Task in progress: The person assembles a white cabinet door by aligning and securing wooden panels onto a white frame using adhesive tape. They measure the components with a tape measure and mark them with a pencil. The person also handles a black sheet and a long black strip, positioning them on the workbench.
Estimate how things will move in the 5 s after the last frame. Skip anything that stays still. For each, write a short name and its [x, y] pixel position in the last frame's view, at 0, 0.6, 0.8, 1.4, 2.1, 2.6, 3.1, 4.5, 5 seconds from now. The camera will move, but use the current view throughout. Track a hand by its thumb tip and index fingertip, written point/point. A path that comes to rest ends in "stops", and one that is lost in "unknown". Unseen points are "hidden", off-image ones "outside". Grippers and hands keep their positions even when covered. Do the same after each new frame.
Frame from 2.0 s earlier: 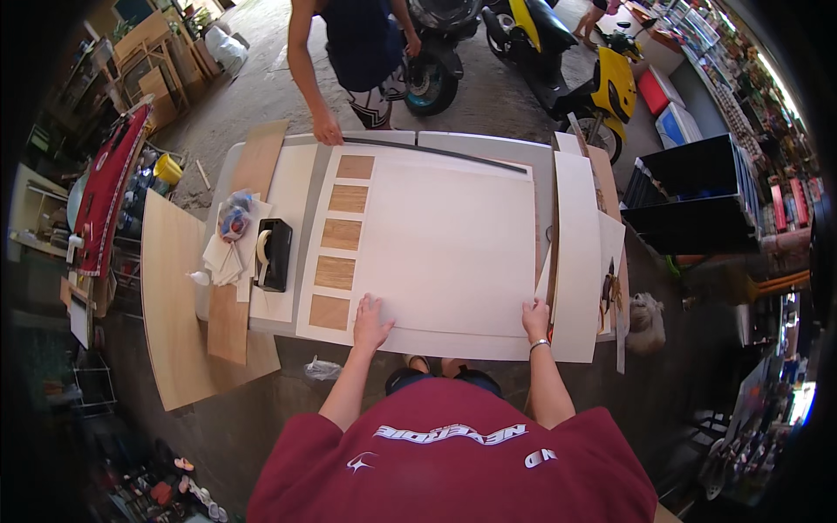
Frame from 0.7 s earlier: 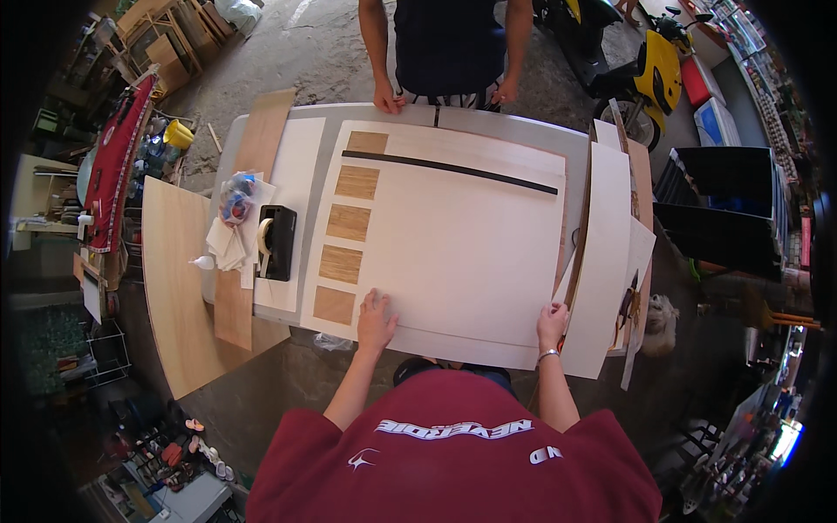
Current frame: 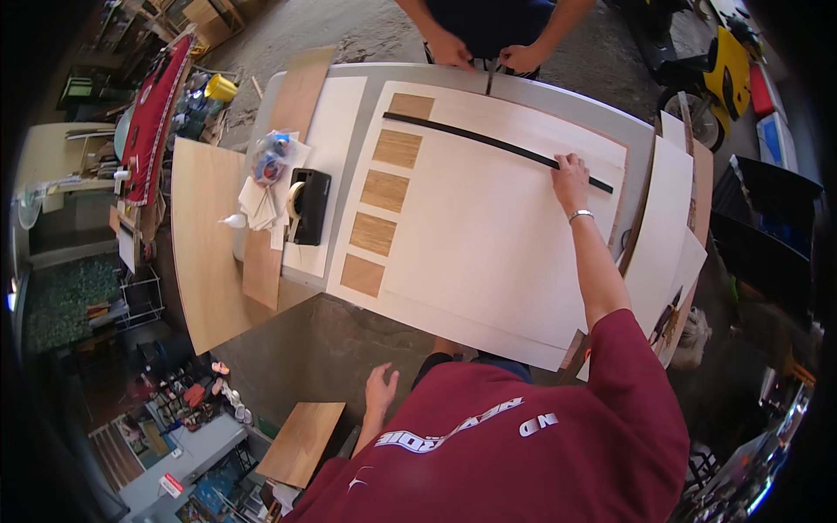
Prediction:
long black strip: [504, 145] [353, 239] [329, 243] [350, 194] [387, 180] [389, 183] [398, 182] [408, 209] [413, 210]
left hand: [395, 374]/[389, 365] [395, 307]/[394, 294] [380, 293]/[378, 278] [376, 297]/[365, 278] [406, 292]/[396, 275] [400, 294]/[393, 283] [398, 294]/[390, 283] [393, 323]/[376, 314] [371, 340]/[357, 332]
right hand: [555, 175]/[557, 162] [458, 293]/[466, 286] [401, 286]/[406, 281] [411, 257]/[407, 244] [432, 212]/[427, 200] [432, 197]/[422, 179] [428, 197]/[420, 179] [437, 191]/[421, 175] [457, 235]/[446, 221]

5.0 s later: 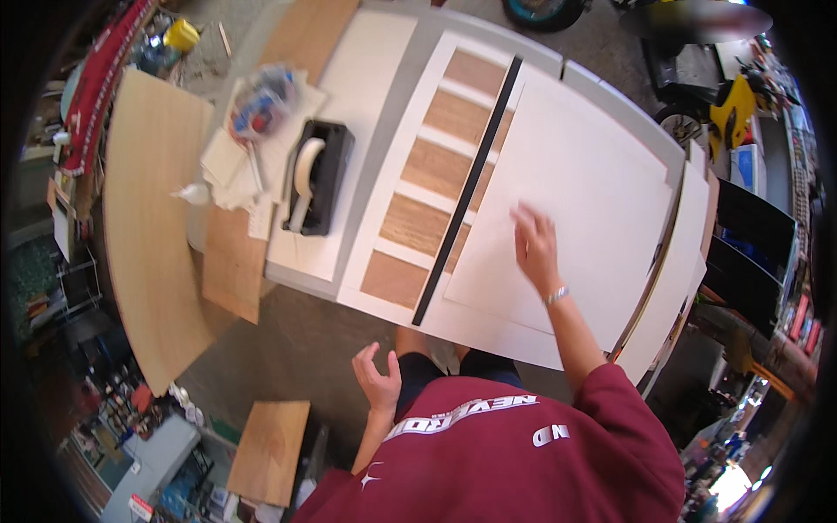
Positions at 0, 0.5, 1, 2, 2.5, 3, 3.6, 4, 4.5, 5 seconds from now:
long black strip: [468, 191] [468, 186] [480, 189] [221, 503] outside outside hidden hidden hidden hidden
large plain white sheet: [565, 212] [565, 212] [565, 212] [565, 212] [565, 212] [565, 212] [565, 212] [565, 212] [565, 212] [573, 234]
left hand: [395, 351]/[378, 343] [438, 304]/[412, 289] [441, 285]/[426, 277] [347, 499]/[339, 493] outside outside [358, 463]/[353, 456] [382, 450]/[387, 447] [340, 411]/[342, 412] [445, 274]/[437, 256]
right hand: [521, 229]/[514, 212] [486, 376]/[487, 367] [493, 371]/[494, 360] [446, 360]/[452, 352] [339, 447]/[340, 439] [373, 424]/[377, 415] [415, 410]/[419, 400] [462, 381]/[468, 377] [476, 394]/[476, 390] [586, 355]/[590, 351]

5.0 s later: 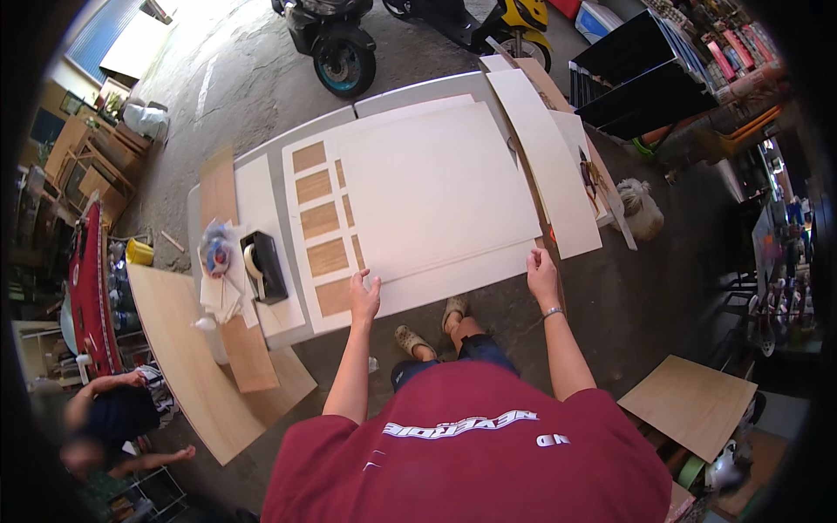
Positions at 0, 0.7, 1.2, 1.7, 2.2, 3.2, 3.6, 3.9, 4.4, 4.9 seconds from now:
large plain white sheet: [437, 190] [435, 179] [426, 183] [423, 186] [420, 184] [420, 191] [420, 191] [420, 191] [420, 191] [425, 185]
left hand: [377, 278]/[367, 272] [372, 272]/[360, 276] [357, 282]/[354, 277] [358, 300]/[350, 292] [365, 288]/[351, 279] [290, 272]/[267, 274] [278, 290]/[269, 277] [284, 293]/[277, 281] [314, 281]/[303, 269] [352, 185]/[336, 169]
right hand: [530, 255]/[534, 251] [529, 222]/[540, 217] [538, 219]/[541, 220] [526, 231]/[533, 218] [528, 229]/[538, 214] [274, 279]/[281, 269] [273, 277]/[278, 278] [282, 283]/[286, 283] [403, 238]/[407, 224] [518, 249]/[543, 232]

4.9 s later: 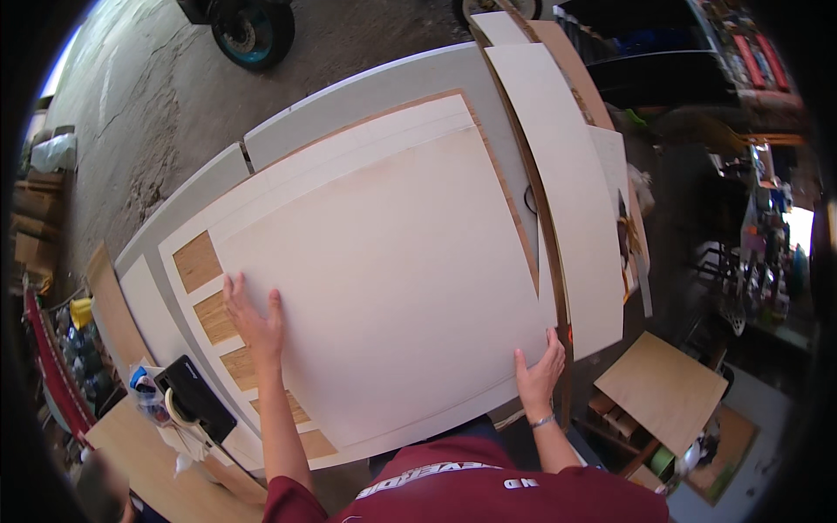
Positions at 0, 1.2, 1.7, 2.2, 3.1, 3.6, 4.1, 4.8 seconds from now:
large plain white sheet: [386, 288] [374, 269] [363, 265] [363, 259] [365, 269] [375, 255] [382, 247] [397, 241]
small piece of masking tape: hidden hidden hidden hidden hidden [515, 193] [510, 182] [488, 131]
left hand: [270, 293]/[239, 275] [257, 273]/[233, 278] [276, 266]/[234, 256] [279, 263]/[235, 249] [291, 263]/[235, 240] [282, 266]/[231, 242] [280, 266]/[229, 245] [274, 269]/[227, 248]
right hand: [520, 351]/[554, 328] [516, 218]/[529, 189] [512, 213]/[527, 186] [517, 208]/[533, 182] [513, 216]/[529, 186] [503, 218]/[519, 190] [499, 209]/[514, 173] [478, 164]/[492, 123]

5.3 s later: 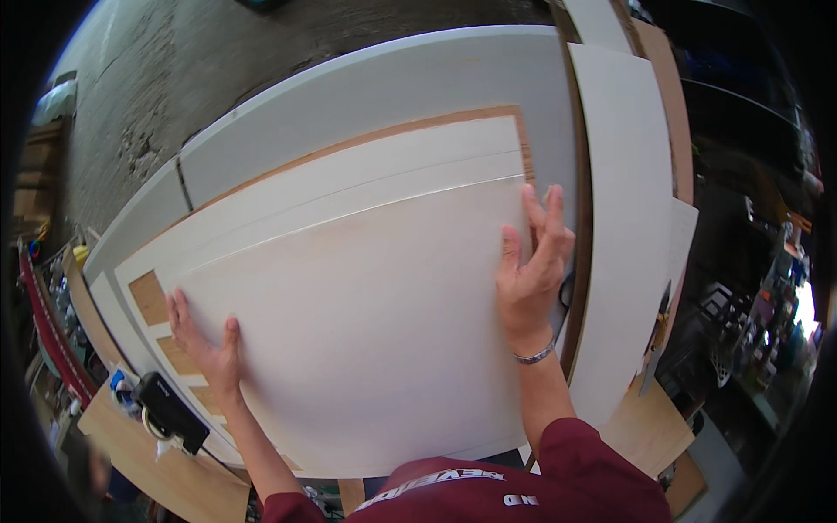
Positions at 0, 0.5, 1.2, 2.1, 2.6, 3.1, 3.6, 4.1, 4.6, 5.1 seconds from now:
large plain white sheet: [373, 337] [342, 344] [338, 327] [345, 323] [348, 324] [342, 331] [366, 337] [376, 319] [422, 317] [401, 358]
small piece of masking tape: [547, 195] hidden hidden hidden hidden hidden [550, 202] [537, 196] [525, 183] [533, 358]
left hand: [235, 318]/[178, 293] [246, 315]/[184, 292] [257, 307]/[191, 279] [259, 306]/[194, 279] [259, 304]/[201, 280] [260, 305]/[210, 283] [242, 315]/[198, 293] [232, 317]/[190, 296] [369, 365]/[343, 327] [396, 357]/[368, 317]
right hand: [510, 225]/[552, 188] [521, 222]/[545, 185] [546, 209]/[572, 176] [551, 208]/[575, 176] [552, 208]/[575, 176] [546, 220]/[561, 187] [515, 229]/[551, 193] [505, 230]/[545, 190] [493, 220]/[530, 181] [485, 315]/[525, 287]

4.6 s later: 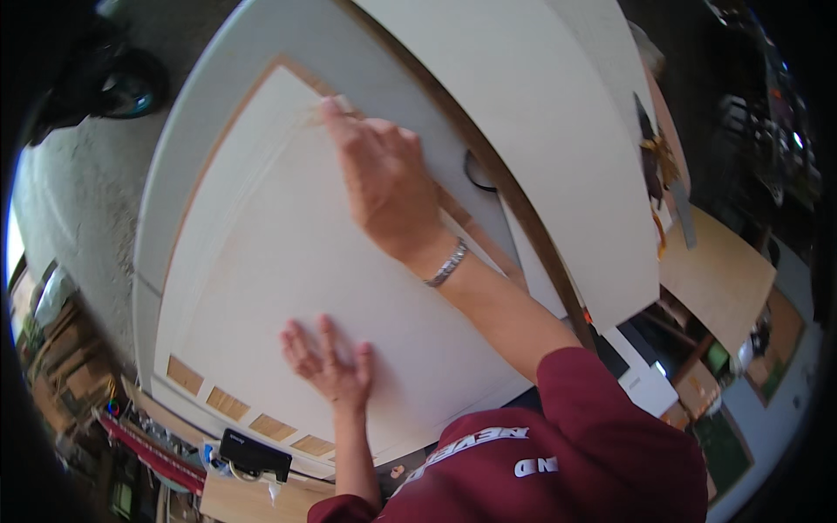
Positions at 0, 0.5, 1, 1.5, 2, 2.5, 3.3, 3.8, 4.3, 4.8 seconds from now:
large plain white sheet: [347, 281] [378, 323] [427, 345] [429, 353] [432, 354] [433, 354] [464, 372] [435, 355] [417, 345] [403, 336]
small piece of masking tape: [343, 105] [501, 268] [567, 351] [573, 343] [576, 344] [577, 345] [577, 344] [575, 346] [582, 338] [590, 331]
left hand: [354, 342]/[307, 319] [377, 323]/[315, 302] [356, 311]/[304, 291] stops
right hand: [346, 157]/[334, 102] [395, 251]/[400, 204] [519, 357]/[575, 349] [515, 362]/[583, 344] [514, 360]/[586, 346] [515, 361]/[587, 345] [516, 358]/[587, 347] [517, 358]/[588, 347] [526, 348]/[591, 340] [527, 346]/[595, 334]

